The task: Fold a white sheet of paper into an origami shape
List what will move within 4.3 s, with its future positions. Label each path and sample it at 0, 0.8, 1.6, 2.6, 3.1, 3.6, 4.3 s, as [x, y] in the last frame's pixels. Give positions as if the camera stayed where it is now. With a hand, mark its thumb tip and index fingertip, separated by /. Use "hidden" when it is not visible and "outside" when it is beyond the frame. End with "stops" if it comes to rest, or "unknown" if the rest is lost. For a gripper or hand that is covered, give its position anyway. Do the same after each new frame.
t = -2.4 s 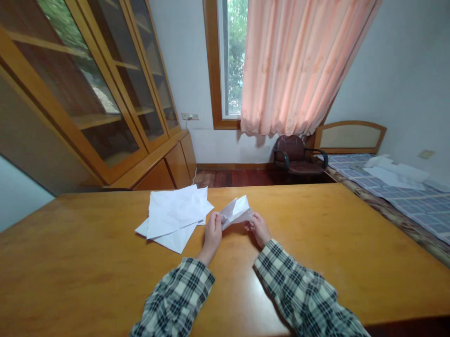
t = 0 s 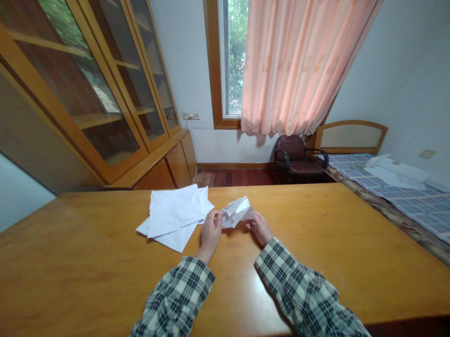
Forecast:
creased white paper sheet: [237, 212] [235, 212] [238, 211] [237, 225] [239, 233] [240, 232] [232, 219]
left hand: [220, 215]/[221, 216] [209, 213]/[211, 215] [213, 212]/[214, 215] [217, 211]/[218, 216] [220, 213]/[222, 218] [220, 213]/[225, 219] [205, 207]/[206, 218]
right hand: [249, 214]/[249, 217] [256, 210]/[258, 214] [260, 208]/[261, 212] [258, 214]/[259, 215] [257, 211]/[253, 211] [257, 209]/[249, 209] [254, 213]/[250, 212]

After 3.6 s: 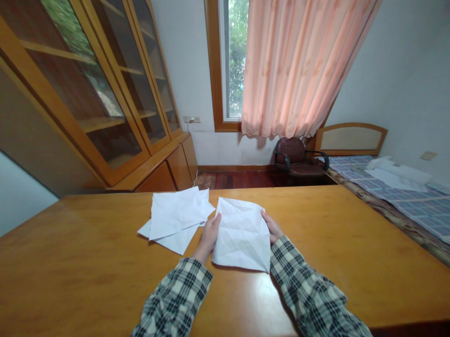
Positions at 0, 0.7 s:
creased white paper sheet: [241, 234] [233, 221]
left hand: [221, 215]/[227, 221] [207, 209]/[208, 220]

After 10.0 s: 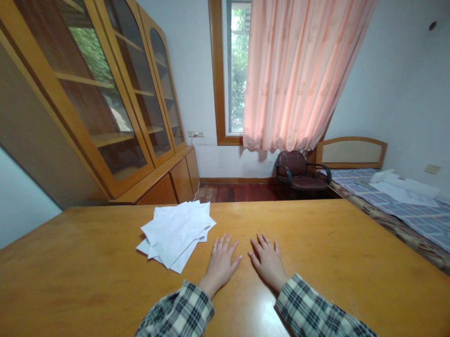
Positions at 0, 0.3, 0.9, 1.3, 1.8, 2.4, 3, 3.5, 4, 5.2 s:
creased white paper sheet: [178, 229] [178, 229] [178, 229] [178, 229] [177, 229] [202, 202] [247, 233] [250, 233] [248, 234] [243, 231]
left hand: [240, 257]/[238, 242] [240, 257]/[238, 242] [239, 257]/[237, 242] [199, 235]/[195, 223] [190, 238]/[189, 228] [203, 229]/[207, 211] [242, 257]/[256, 242] [233, 237]/[233, 226] [229, 232]/[230, 229] [224, 232]/[225, 228]
right hand: [251, 252]/[252, 240] [251, 252]/[252, 240] [252, 253]/[252, 241] [251, 253]/[252, 241] [251, 253]/[252, 241] [251, 252]/[251, 241] [267, 224]/[254, 225] [266, 231]/[261, 225] [265, 232]/[260, 225] [264, 234]/[264, 227]

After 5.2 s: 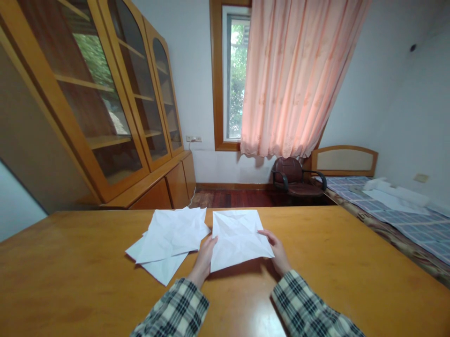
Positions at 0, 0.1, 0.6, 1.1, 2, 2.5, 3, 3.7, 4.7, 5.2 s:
creased white paper sheet: [239, 238] [238, 237] [236, 228] [240, 225] [226, 233] [237, 238] [236, 236] [235, 237] [232, 234] [233, 233]
left hand: [219, 238]/[221, 234] [219, 238]/[220, 234] [216, 238]/[214, 236] [208, 231]/[220, 231] [229, 240]/[234, 241] [237, 244]/[241, 259] unknown
right hand: [261, 241]/[260, 233] [260, 242]/[259, 233] [262, 237]/[260, 238] [265, 235]/[264, 240] [254, 241]/[256, 240] [242, 246]/[239, 261] [248, 243]/[239, 265] [247, 243]/[244, 258] [252, 240]/[249, 254] [256, 238]/[253, 251]

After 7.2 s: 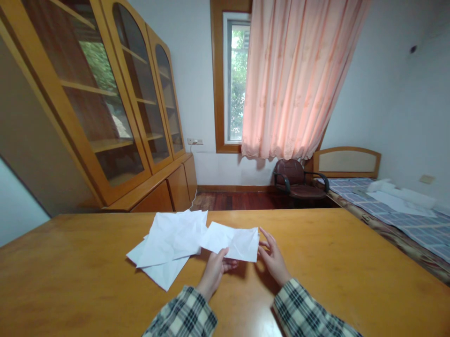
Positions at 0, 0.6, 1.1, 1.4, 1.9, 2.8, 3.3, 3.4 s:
left hand: [229, 249]/[229, 249] [229, 248]/[229, 250] [230, 247]/[230, 244] [231, 249]/[231, 244] [232, 248]/[235, 248] [237, 250]/[239, 249] [238, 254]/[239, 252] [239, 255]/[239, 253]
right hand: [259, 246]/[260, 231] [258, 248]/[255, 237] [255, 253]/[250, 252] [253, 253]/[251, 255] [254, 248]/[254, 252] [255, 248]/[258, 252] [253, 250]/[253, 245] [252, 251]/[250, 249]

